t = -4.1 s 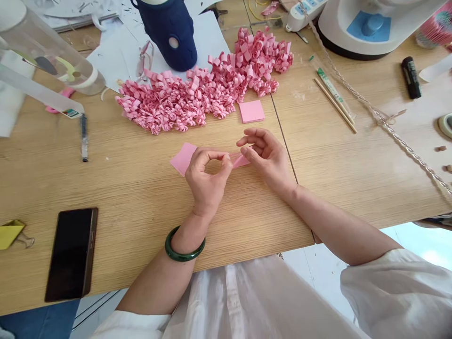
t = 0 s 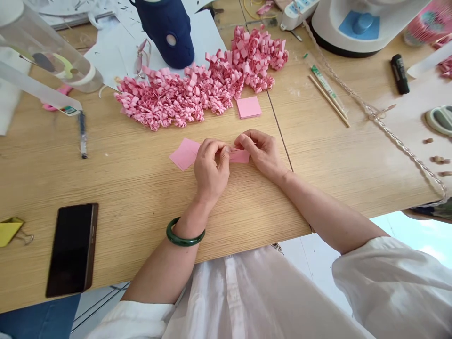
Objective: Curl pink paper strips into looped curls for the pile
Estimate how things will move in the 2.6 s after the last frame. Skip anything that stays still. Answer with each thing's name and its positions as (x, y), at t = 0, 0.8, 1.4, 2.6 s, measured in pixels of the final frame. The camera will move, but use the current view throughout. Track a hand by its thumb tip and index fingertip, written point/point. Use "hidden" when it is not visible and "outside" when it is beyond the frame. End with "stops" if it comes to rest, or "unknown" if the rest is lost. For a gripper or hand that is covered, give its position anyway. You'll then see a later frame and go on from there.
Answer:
pink paper strip: (239, 155) (235, 153) (232, 160) (234, 164)
left hand: (228, 146)/(230, 153) (222, 146)/(222, 153) (217, 157)/(218, 162) (224, 164)/(224, 163)
right hand: (235, 134)/(236, 147) (249, 127)/(244, 139) (249, 137)/(247, 146) (238, 139)/(236, 148)

